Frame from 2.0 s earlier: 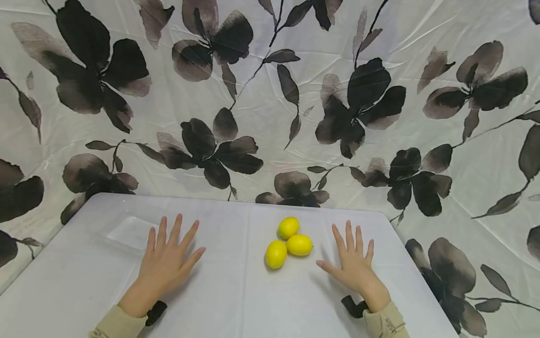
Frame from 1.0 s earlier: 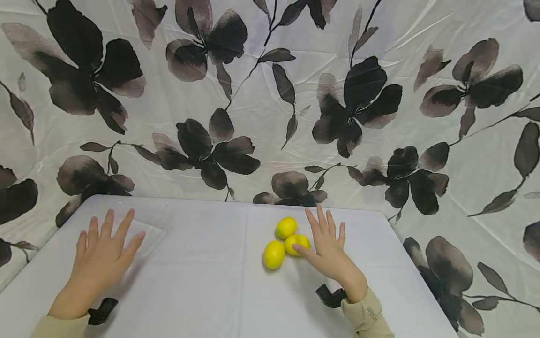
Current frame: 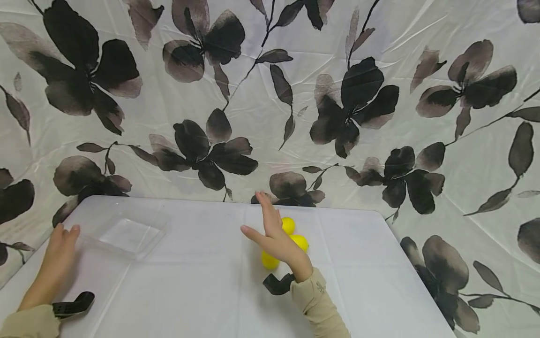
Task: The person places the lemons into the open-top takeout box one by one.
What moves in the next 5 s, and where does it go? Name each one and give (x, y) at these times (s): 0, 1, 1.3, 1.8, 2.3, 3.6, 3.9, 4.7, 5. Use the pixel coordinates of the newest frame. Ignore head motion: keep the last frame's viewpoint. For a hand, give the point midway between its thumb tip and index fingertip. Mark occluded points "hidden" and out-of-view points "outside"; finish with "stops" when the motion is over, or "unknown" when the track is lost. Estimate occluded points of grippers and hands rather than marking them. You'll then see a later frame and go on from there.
clear plastic takeout box: (127, 231) (127, 231) (127, 231) (131, 231) (138, 234) (167, 243) (181, 245) (206, 248) (218, 249)
left hand: (61, 224) (78, 225) (83, 224) (87, 225) (93, 225) (126, 224) (140, 225) (178, 221) (190, 219)
right hand: (242, 208) (187, 215) (173, 222) (159, 233) (164, 236) unknown

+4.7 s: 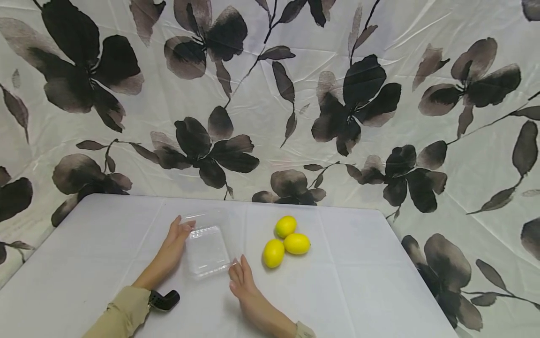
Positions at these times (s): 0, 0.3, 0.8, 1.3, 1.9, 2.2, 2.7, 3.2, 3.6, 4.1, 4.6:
clear plastic takeout box: (208, 246) (219, 248) (229, 249) (236, 251) stops
left hand: (178, 220) (191, 217) (207, 218) (211, 221) (211, 221) (211, 222) (214, 224) (214, 223) (220, 241) (220, 255) (219, 256)
right hand: (229, 265) (237, 268) (249, 272) (255, 276) (274, 250) (268, 237) (263, 247) (260, 253) stops

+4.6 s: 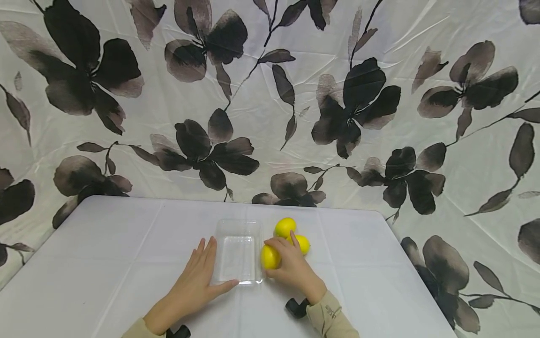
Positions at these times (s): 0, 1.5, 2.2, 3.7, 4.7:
yellow lemon: (270, 256) (261, 230) (243, 226) (230, 242) (233, 243)
right hand: (257, 255) (248, 228) (231, 224) (223, 239) (226, 239)

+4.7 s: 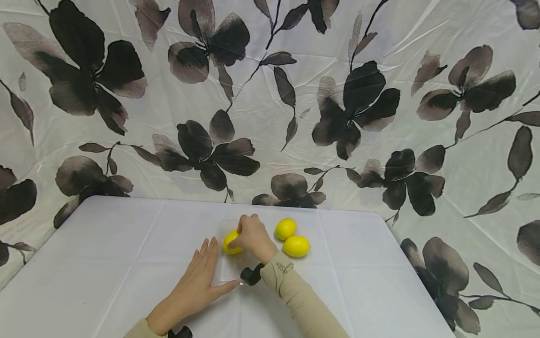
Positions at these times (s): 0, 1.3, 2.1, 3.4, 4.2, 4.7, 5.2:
yellow lemon: (296, 247) (296, 247) (296, 247) (292, 249) (302, 245) (305, 240) (296, 233)
right hand: (227, 239) (257, 226) (286, 235) (278, 244) (291, 239) (295, 236) (287, 230)

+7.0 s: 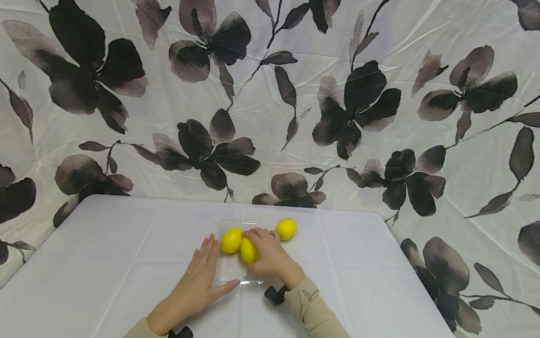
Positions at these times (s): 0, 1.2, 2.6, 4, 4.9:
yellow lemon: (249, 250) (246, 256) (245, 260) stops
yellow lemon: (286, 229) (286, 229) (286, 229) (284, 231) (265, 228)
right hand: (239, 248) (238, 249) (268, 215) (273, 226) (254, 222)

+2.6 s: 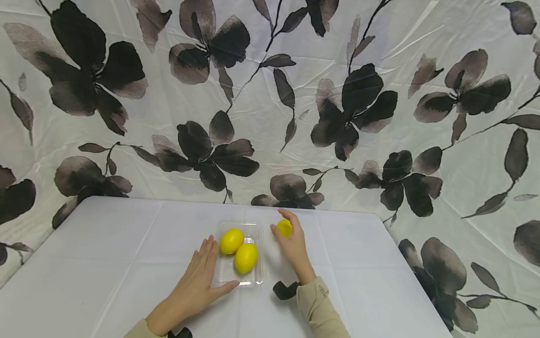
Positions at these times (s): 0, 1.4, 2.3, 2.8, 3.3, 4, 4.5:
yellow lemon: (284, 229) (283, 231) (265, 228) (251, 238) (241, 248) (232, 261) (228, 265)
right hand: (267, 216) (272, 227) (253, 223) (238, 234) (228, 245) (218, 259) (214, 263)

